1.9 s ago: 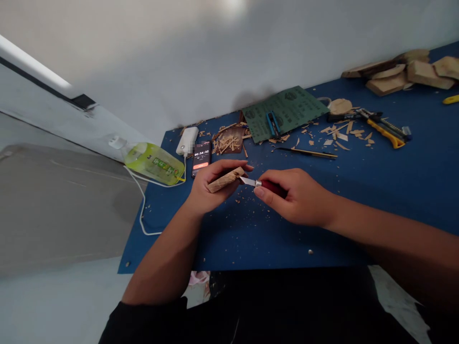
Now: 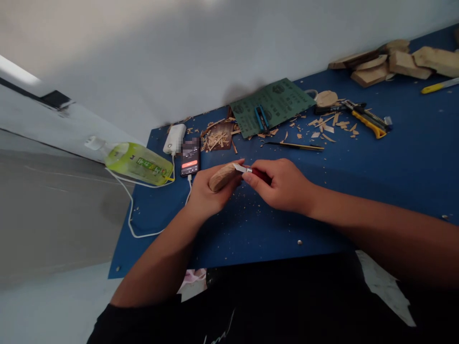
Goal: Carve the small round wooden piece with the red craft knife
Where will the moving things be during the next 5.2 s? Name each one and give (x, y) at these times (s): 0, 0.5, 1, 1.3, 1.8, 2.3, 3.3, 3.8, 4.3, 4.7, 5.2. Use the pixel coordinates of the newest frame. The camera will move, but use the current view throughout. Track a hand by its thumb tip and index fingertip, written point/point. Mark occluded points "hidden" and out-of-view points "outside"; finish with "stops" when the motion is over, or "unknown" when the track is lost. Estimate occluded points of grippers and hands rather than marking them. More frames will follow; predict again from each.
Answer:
small round wooden disc: (224, 177) (218, 174) (219, 177) (223, 179) (222, 182) (225, 180) (230, 173) (230, 168) (228, 175) (228, 176) (232, 174)
red craft knife: (258, 174) (258, 175) (259, 178) (264, 185) (266, 188) (265, 189) (261, 181) (261, 175) (261, 184) (266, 182) (257, 184)
left hand: (243, 178)/(244, 164) (237, 176)/(236, 159) (236, 176)/(239, 158) (237, 179)/(242, 163) (235, 181)/(242, 162) (238, 180)/(243, 162) (240, 172)/(239, 154) (241, 169)/(241, 152) (239, 174)/(241, 151) (234, 174)/(239, 153) (237, 176)/(241, 161)
right hand: (244, 176)/(259, 185) (244, 181)/(261, 187) (241, 180)/(258, 194) (239, 175)/(258, 197) (241, 174)/(262, 198) (240, 170)/(259, 197) (243, 173)/(258, 191) (241, 166)/(256, 187) (243, 169)/(257, 192) (245, 166)/(263, 189) (242, 167)/(254, 190)

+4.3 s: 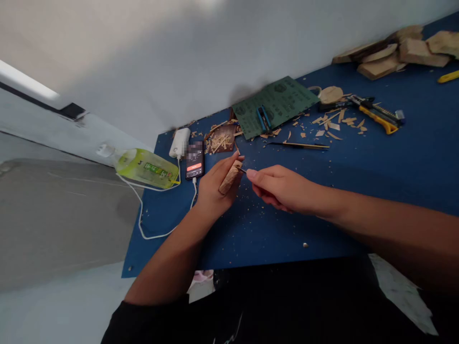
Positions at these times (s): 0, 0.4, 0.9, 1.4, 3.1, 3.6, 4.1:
small round wooden disc: (230, 178) (231, 178) (235, 176) (229, 172) (221, 176) stops
red craft knife: (263, 186) (268, 184) (260, 186) (264, 169) (264, 178) (262, 187) (260, 187)
left hand: (241, 176)/(242, 153) (236, 176)/(241, 156) (240, 178)/(244, 163) (246, 174)/(244, 165) (212, 166)/(221, 166) (209, 164)/(218, 178) (212, 163)/(220, 175)
right hand: (245, 172)/(259, 194) (246, 168)/(265, 191) (244, 169)/(257, 192) (247, 166)/(258, 180) (246, 183)/(266, 193) (240, 186)/(266, 202) (239, 182)/(260, 200)

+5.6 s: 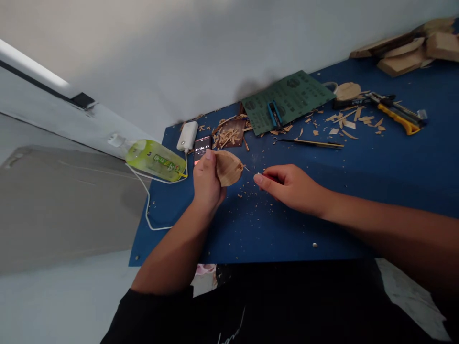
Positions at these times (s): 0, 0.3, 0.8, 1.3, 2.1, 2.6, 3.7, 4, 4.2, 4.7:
small round wooden disc: (227, 168) (228, 169) (227, 168) (221, 168) (243, 172) (231, 166) (228, 175) (231, 177) (232, 178) (232, 171)
red craft knife: (270, 178) (270, 179) (269, 178) (268, 179) (275, 175) (274, 168) (273, 177) (276, 183) (280, 184) (273, 177)
left hand: (204, 149)/(220, 157) (205, 149)/(222, 156) (205, 148)/(218, 157) (198, 146)/(218, 160) (223, 161)/(244, 163) (241, 172)/(237, 158) (247, 184)/(239, 167) (249, 181)/(242, 174) (250, 181)/(243, 175) (247, 170)/(243, 170)
right hand: (250, 180)/(267, 193) (249, 182)/(270, 194) (249, 182)/(272, 193) (249, 187)/(272, 194) (253, 183)/(259, 179) (259, 177)/(260, 171) (257, 180)/(270, 193) (253, 179)/(263, 192) (251, 179)/(263, 194) (252, 178)/(262, 190)

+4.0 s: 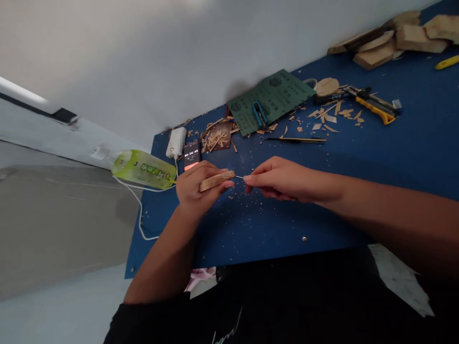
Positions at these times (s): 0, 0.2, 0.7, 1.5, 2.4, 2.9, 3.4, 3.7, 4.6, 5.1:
small round wooden disc: (217, 181) (218, 182) (218, 175) (212, 172) (216, 177) (215, 171) (219, 171) (220, 172) (216, 172) (217, 174)
red craft knife: (261, 183) (264, 184) (259, 177) (256, 173) (260, 184) (256, 176) (253, 173) (254, 173) stops
left hand: (235, 183)/(227, 177) (236, 183)/(229, 178) (233, 173)/(229, 173) (207, 170)/(218, 166) (231, 174)/(229, 173) (225, 162)/(226, 166) (210, 155)/(222, 161) (208, 150)/(222, 163) (209, 163)/(219, 168) (223, 165)/(225, 169)
right hand: (238, 181)/(249, 193) (235, 182)/(250, 194) (237, 180)/(249, 191) (239, 180)/(248, 187) (237, 180)/(246, 192) (242, 178)/(251, 186) (240, 177)/(250, 183) (241, 174)/(250, 181) (240, 180)/(246, 186) (242, 178)/(258, 188)

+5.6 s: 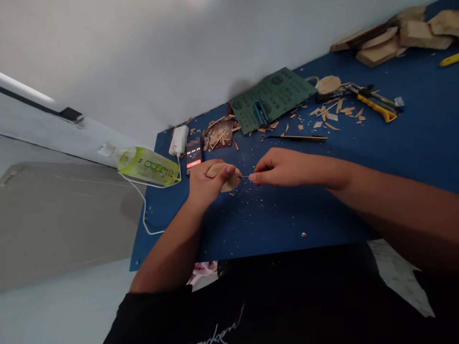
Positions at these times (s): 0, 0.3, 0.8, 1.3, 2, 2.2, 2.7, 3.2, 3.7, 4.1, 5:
small round wooden disc: (224, 176) (223, 173) (223, 169) (220, 169) (217, 169) (216, 170) (221, 169) (222, 166) (226, 166) (225, 168) (218, 169)
red craft knife: (262, 173) (260, 170) (256, 168) (257, 166) (261, 176) (262, 177) (258, 172) (256, 170) (256, 169) (255, 169) (259, 161)
left hand: (235, 166)/(233, 174) (228, 160)/(227, 170) (212, 151)/(224, 166) (207, 152)/(222, 160) (223, 164)/(225, 165) (225, 167)/(226, 166) (230, 160)/(232, 165) (227, 156)/(226, 162) (226, 152)/(227, 161) (222, 150)/(224, 162) (202, 151)/(218, 161)
right hand: (249, 180)/(259, 187) (245, 175)/(260, 184) (236, 168)/(250, 180) (237, 166)/(250, 179) (238, 170)/(251, 184) (241, 167)/(254, 185) (242, 170)/(253, 185) (245, 168)/(254, 176) (246, 168)/(255, 173) (246, 168)/(254, 170) (247, 163)/(256, 167)

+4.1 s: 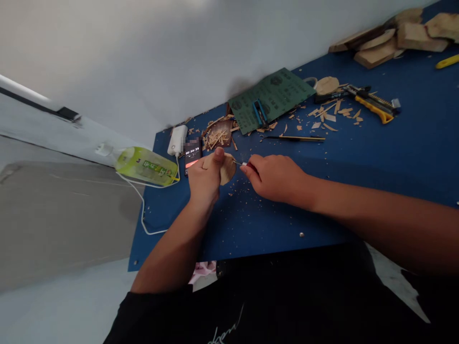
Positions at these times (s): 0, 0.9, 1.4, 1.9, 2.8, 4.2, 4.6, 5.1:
small round wooden disc: (224, 168) (217, 169) (212, 171) (217, 172) (212, 173) (229, 186) (225, 171) (221, 169)
red craft knife: (253, 169) (258, 161) (253, 176) (252, 179) (253, 165) (265, 182) (260, 176) (253, 170)
left hand: (221, 150)/(222, 163) (201, 152)/(217, 161) (194, 168)/(214, 169) (205, 166)/(223, 171) (194, 167)/(216, 171) (244, 192)/(238, 181) (239, 168)/(235, 171) (226, 156)/(222, 169)
right hand: (244, 169)/(253, 170) (246, 164)/(255, 168) (241, 185)/(249, 180) (239, 191)/(243, 185) (237, 181)/(249, 174) (241, 183)/(262, 192) (247, 178)/(264, 187) (250, 172)/(260, 174)

